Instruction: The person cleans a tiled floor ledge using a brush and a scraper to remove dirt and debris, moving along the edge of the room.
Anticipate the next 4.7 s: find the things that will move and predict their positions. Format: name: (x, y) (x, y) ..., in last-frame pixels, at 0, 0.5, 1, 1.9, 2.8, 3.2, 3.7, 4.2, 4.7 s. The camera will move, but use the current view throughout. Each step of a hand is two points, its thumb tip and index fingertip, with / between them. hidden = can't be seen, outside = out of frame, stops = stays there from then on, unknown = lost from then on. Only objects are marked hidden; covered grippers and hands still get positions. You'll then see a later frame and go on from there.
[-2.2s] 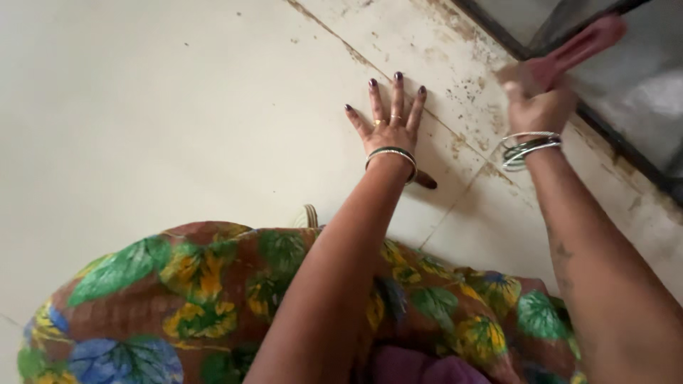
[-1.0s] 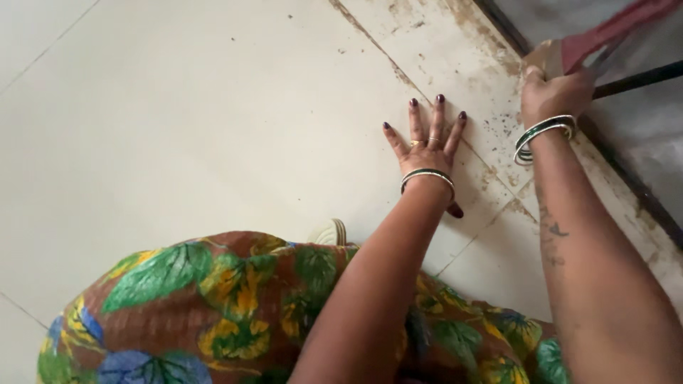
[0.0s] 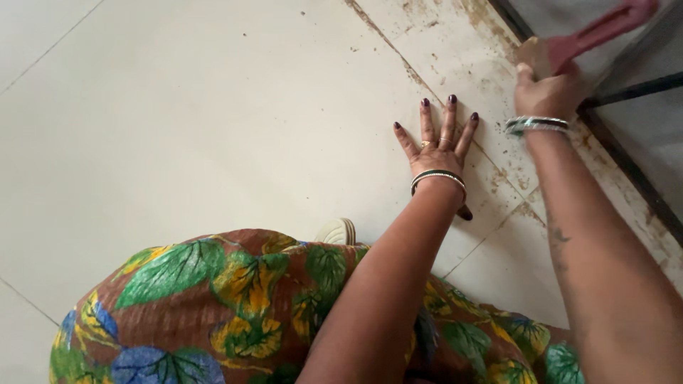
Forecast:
metal scraper with maroon handle: (574, 45) (581, 24) (588, 42) (606, 66) (612, 55) (594, 46) (619, 127) (544, 140) (537, 214)
left hand: (466, 223)/(475, 115) (464, 221)/(475, 114) (467, 222)/(481, 115) (468, 223)/(485, 115) (469, 219)/(481, 111) (470, 213)/(481, 105) (502, 187)/(484, 110) (486, 131)/(496, 121) (521, 179)/(516, 166)
right hand: (524, 65)/(551, 59) (531, 59)/(557, 47) (546, 67)/(577, 57) (559, 83)/(604, 66) (557, 85)/(597, 65) (545, 72)/(590, 49) (559, 125)/(566, 121) (629, 148)/(606, 142) (529, 232)/(514, 216)

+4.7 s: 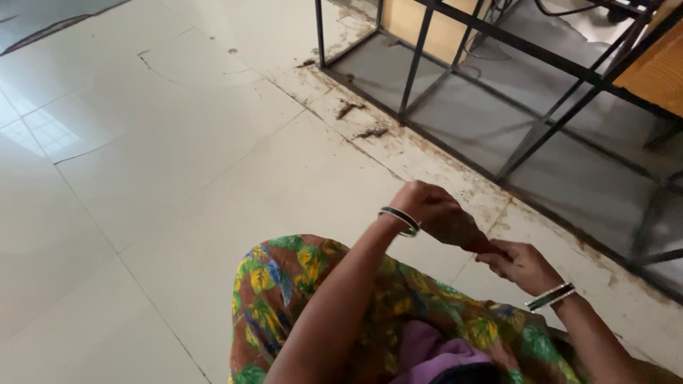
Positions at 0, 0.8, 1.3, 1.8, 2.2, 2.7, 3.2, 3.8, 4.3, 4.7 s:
metal scraper with maroon handle: (477, 241) (541, 248) (452, 178) (509, 218) (473, 176) (475, 181) (408, 135) (409, 158) (396, 143) (399, 130)
left hand: (454, 213)/(454, 212) (371, 228)/(380, 189) (353, 237)/(377, 182) (348, 236)/(368, 185) (344, 238)/(366, 184) (345, 232)/(368, 179) (349, 231)/(370, 178) (354, 235)/(374, 181) stops
right hand: (481, 257)/(477, 256) (555, 264)/(546, 246) (455, 188)/(452, 179) (516, 226)/(510, 214) (481, 184)/(477, 179) (475, 187)/(475, 180) (411, 148)/(415, 145) (415, 165)/(415, 161) (403, 147)/(405, 144) (405, 138)/(406, 133)

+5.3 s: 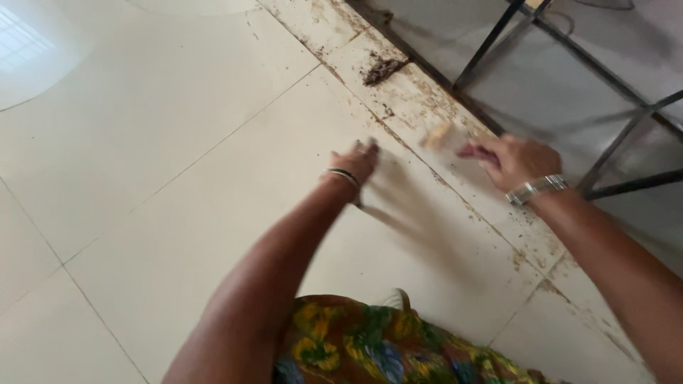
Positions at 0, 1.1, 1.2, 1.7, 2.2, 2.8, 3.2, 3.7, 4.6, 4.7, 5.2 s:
metal scraper with maroon handle: (466, 148) (490, 182) (510, 210) (475, 159) (493, 108) (492, 100) (491, 101) (484, 114) (643, 245) (625, 239) (618, 176)
left hand: (358, 205)/(376, 145) (330, 182)/(343, 144) (325, 193)/(342, 143) (323, 199)/(340, 141) (321, 186)/(337, 135) (333, 161)/(333, 133) (336, 157)/(335, 132) (338, 178)/(345, 135) (523, 229)/(520, 219) (506, 221)/(506, 210) (516, 189)/(511, 186)
right hand: (477, 164)/(473, 153) (509, 198)/(503, 180) (533, 222)/(523, 205) (456, 165)/(463, 148) (466, 125)/(483, 121) (468, 117)/(478, 111) (467, 123)/(475, 114) (456, 132)/(468, 125) (599, 245)/(600, 227) (665, 284)/(654, 264) unknown

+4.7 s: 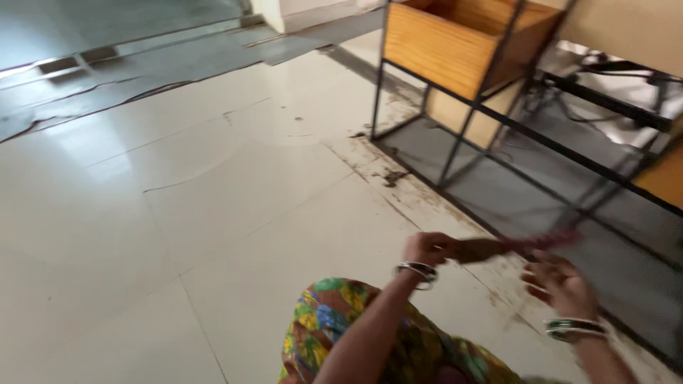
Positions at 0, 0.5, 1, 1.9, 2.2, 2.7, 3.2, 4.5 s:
metal scraper with maroon handle: (510, 245) (492, 213) outside outside outside outside outside outside
left hand: (451, 246)/(451, 241) (449, 225)/(448, 225) (640, 257)/(634, 252) outside outside outside outside outside
right hand: (541, 269)/(539, 265) outside unknown

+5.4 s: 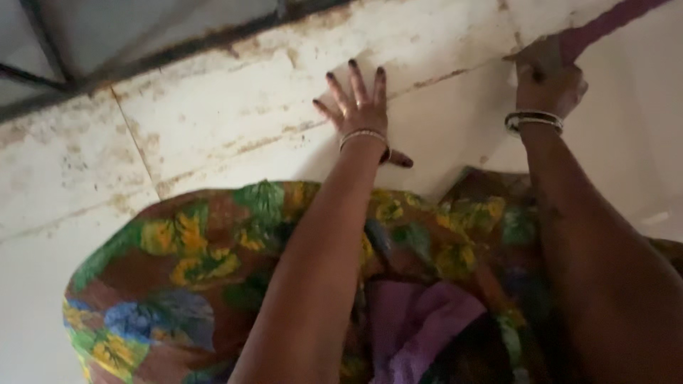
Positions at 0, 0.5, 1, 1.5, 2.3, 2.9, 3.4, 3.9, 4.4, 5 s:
metal scraper with maroon handle: (576, 39) (569, 38) (564, 46) (505, 46) (475, 52) (468, 45) (431, 66) (426, 84) (447, 69) (439, 73)
left hand: (394, 155)/(377, 63) (404, 162)/(377, 66) (405, 162)/(380, 67) (394, 161)/(389, 113) (396, 158)/(392, 109) (399, 156)/(392, 105) (332, 117)/(329, 95) (368, 48)/outside (370, 66)/outside (414, 96)/(416, 83)
right hand: (528, 67)/(552, 67) (532, 65)/(558, 60) (521, 72)/(546, 76) (480, 81)/(498, 84) (456, 89)/(478, 88) (443, 90)/(469, 88) (408, 105)/(423, 97) (410, 108)/(422, 101) (412, 101)/(428, 101) (414, 102)/(422, 98)

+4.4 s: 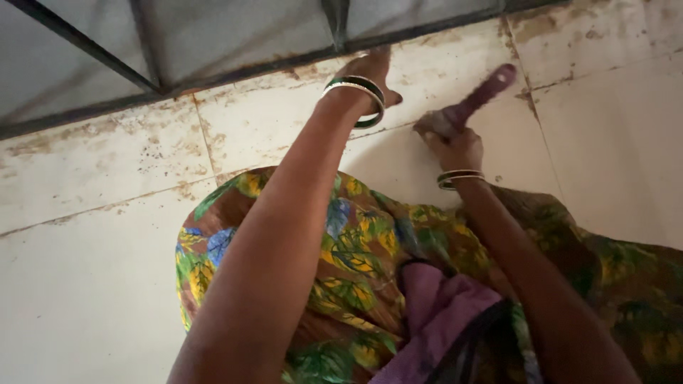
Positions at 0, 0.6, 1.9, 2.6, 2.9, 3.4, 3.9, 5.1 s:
metal scraper with maroon handle: (463, 109) (457, 111) (449, 118) (453, 106) (474, 112) (677, 31) (563, 115) (535, 118)
left hand: (400, 100)/(388, 43) (434, 127)/(437, 117) (417, 117)/(418, 116) (423, 120)/(424, 120) (414, 143)/(411, 113) (413, 245)/(396, 221) (412, 246)/(407, 232) (406, 173)/(408, 120)
right hand: (431, 133)/(445, 135) (433, 133)/(440, 131) (447, 138)/(454, 132) (450, 126)/(448, 119) (446, 142)/(453, 129) (585, 87)/(592, 85) (529, 146)/(546, 143) (492, 141)/(516, 136)

